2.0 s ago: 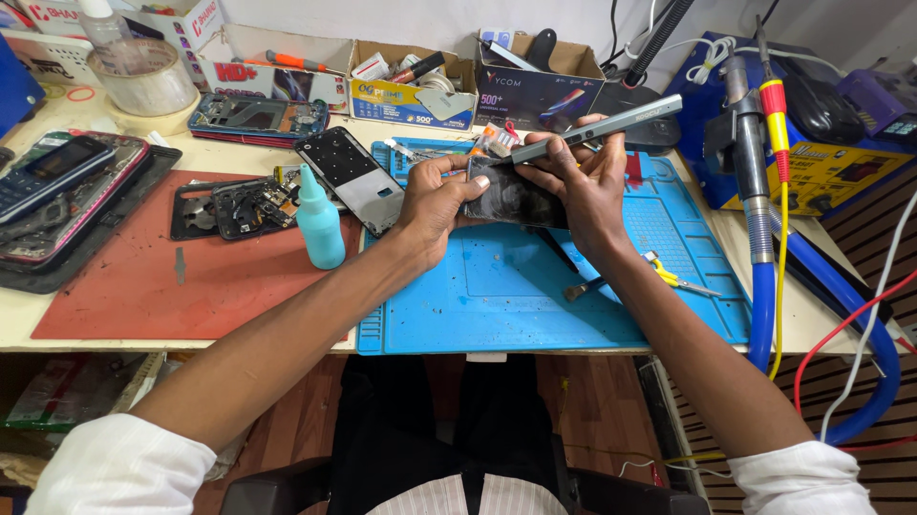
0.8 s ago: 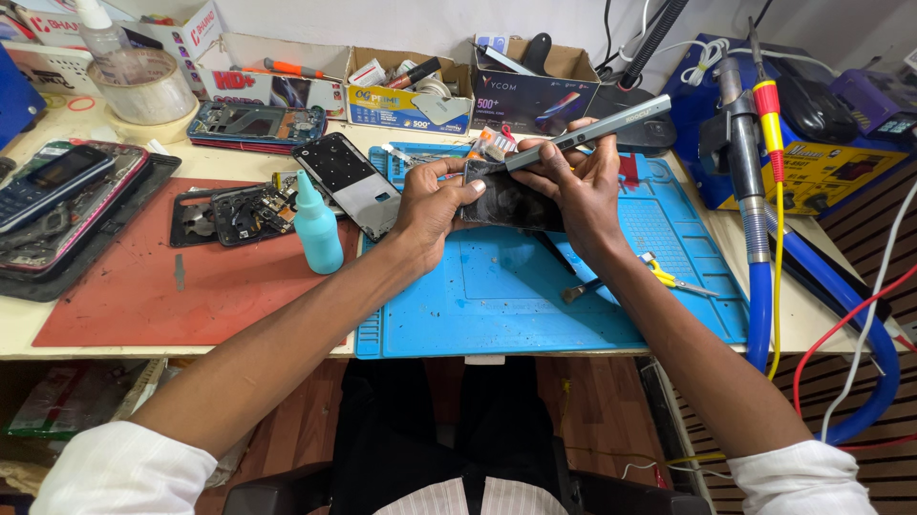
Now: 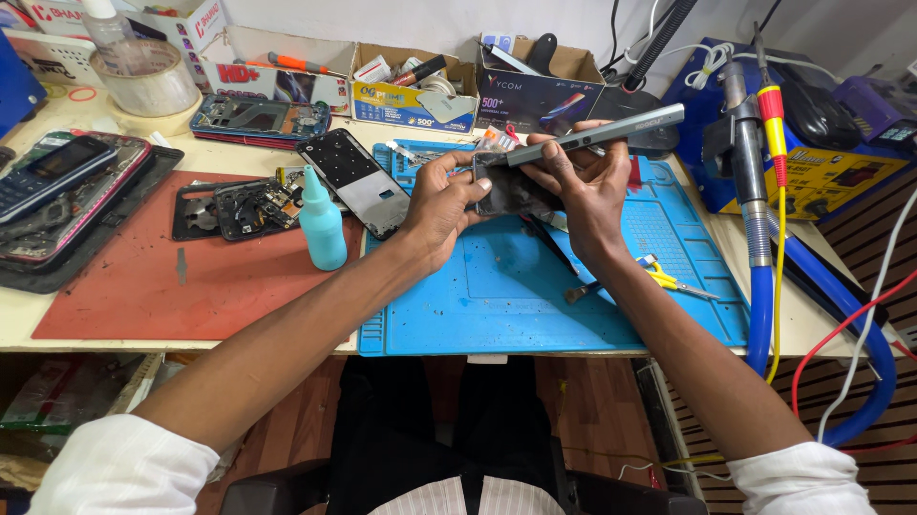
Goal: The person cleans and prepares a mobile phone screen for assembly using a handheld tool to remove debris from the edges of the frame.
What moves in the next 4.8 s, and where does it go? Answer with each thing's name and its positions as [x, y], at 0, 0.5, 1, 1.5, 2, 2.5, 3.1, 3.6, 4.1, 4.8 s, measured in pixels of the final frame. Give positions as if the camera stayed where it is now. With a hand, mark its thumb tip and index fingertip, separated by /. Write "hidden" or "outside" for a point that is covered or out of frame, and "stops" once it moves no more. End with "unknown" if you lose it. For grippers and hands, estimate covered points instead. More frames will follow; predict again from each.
dark phone screen panel: [517, 187] [517, 163] [480, 144] [486, 169] [481, 172] [481, 178] [473, 174] [472, 174] [475, 178] [472, 206]
left hand: [486, 183]/[486, 160] [478, 183]/[468, 153] [488, 199]/[486, 164] [491, 191]/[482, 145] [494, 185]/[481, 147] [489, 185]/[488, 163] [482, 184]/[482, 160] [483, 185]/[481, 162] [479, 197]/[478, 142] [492, 178]/[498, 157]
right hand: [549, 145]/[577, 128] [535, 151]/[567, 136] [562, 137]/[590, 121] [573, 135]/[592, 124] [567, 138]/[590, 128] [564, 140]/[584, 128] [557, 143]/[574, 136] [558, 142]/[575, 135] [571, 136]/[595, 122] [573, 136]/[598, 122]

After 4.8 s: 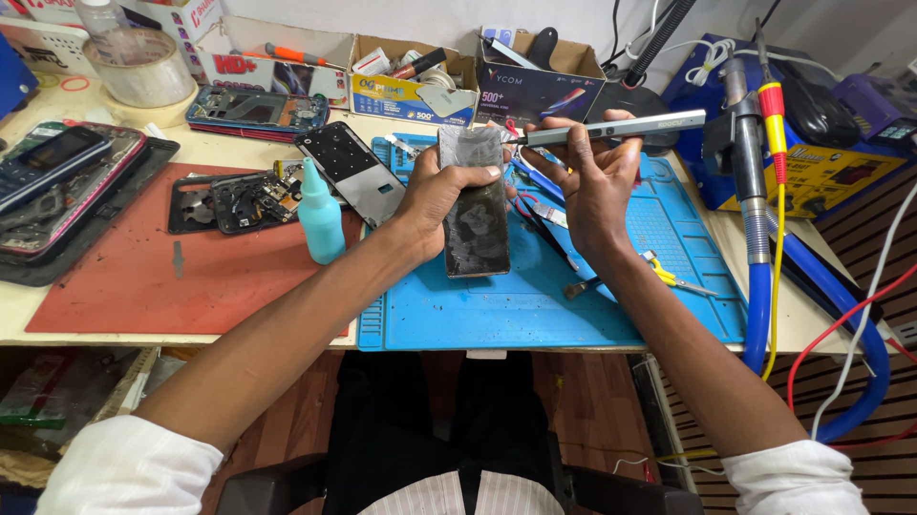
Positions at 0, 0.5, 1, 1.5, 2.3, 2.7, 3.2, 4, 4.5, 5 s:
silver pen-shaped rotary tool: [612, 129] [607, 132] [604, 135] [600, 137] stops
right hand: [578, 130]/[603, 116] [574, 133]/[598, 121] [570, 135]/[593, 124] [566, 136]/[587, 126] [566, 139]/[585, 129] stops

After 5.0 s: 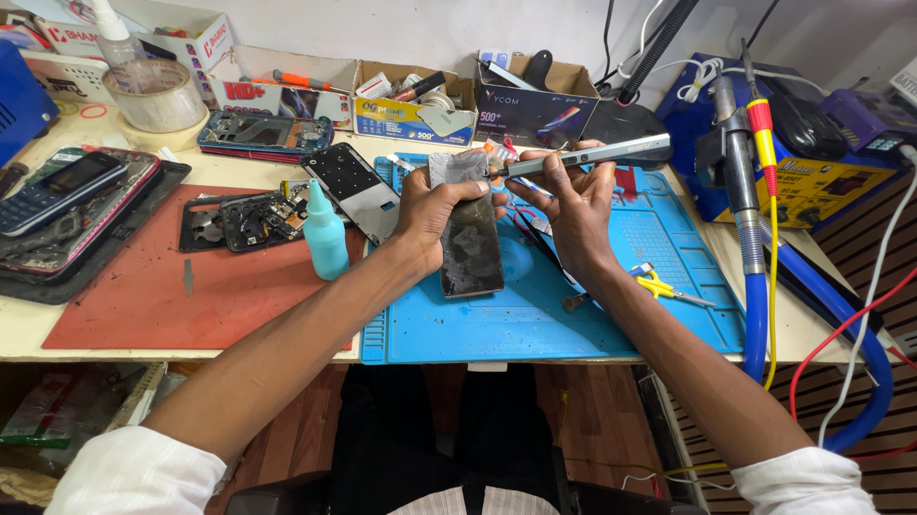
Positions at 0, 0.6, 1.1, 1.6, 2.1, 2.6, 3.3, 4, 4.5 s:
left hand: [486, 188]/[489, 170] [487, 187]/[491, 171] [478, 188]/[485, 160] [478, 185]/[484, 158] [476, 185]/[483, 162] [475, 184]/[483, 163] [468, 177]/[476, 150] stops

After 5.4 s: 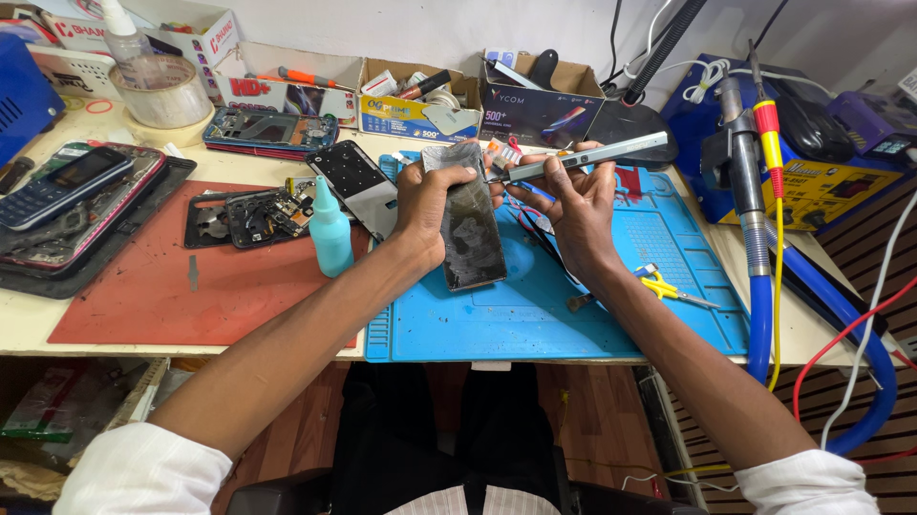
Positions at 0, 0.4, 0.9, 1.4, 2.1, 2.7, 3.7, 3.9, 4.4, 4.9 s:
left hand: [470, 172]/[478, 143] [470, 172]/[482, 156] [468, 173]/[480, 158] [467, 160]/[479, 165] [466, 160]/[477, 164] [481, 187]/[481, 165] stops

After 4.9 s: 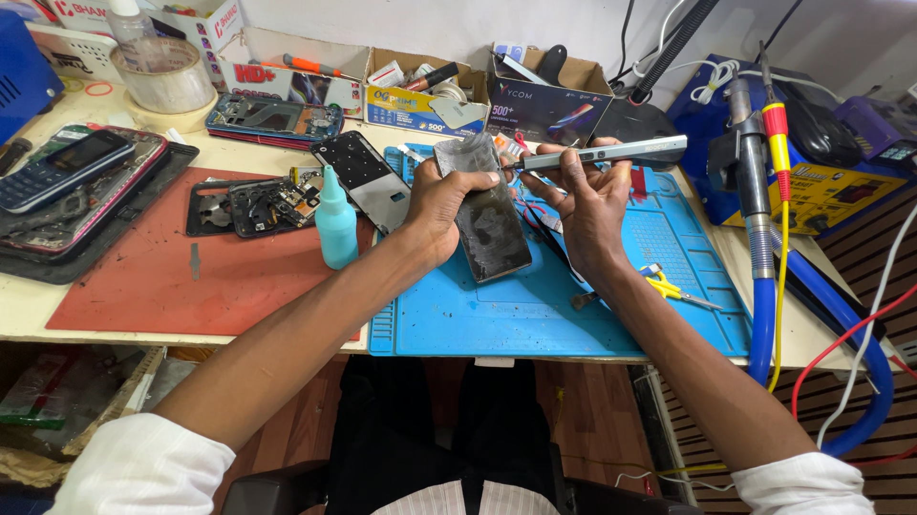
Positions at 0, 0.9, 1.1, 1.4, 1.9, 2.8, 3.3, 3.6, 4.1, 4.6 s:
left hand: [493, 180]/[495, 159] [495, 183]/[495, 164] [497, 185]/[501, 166] [498, 186]/[502, 167] [497, 187]/[490, 169] [502, 188]/[506, 167] [503, 187]/[509, 173] [503, 186]/[508, 168] [501, 183]/[506, 170] [483, 162]/[489, 158]

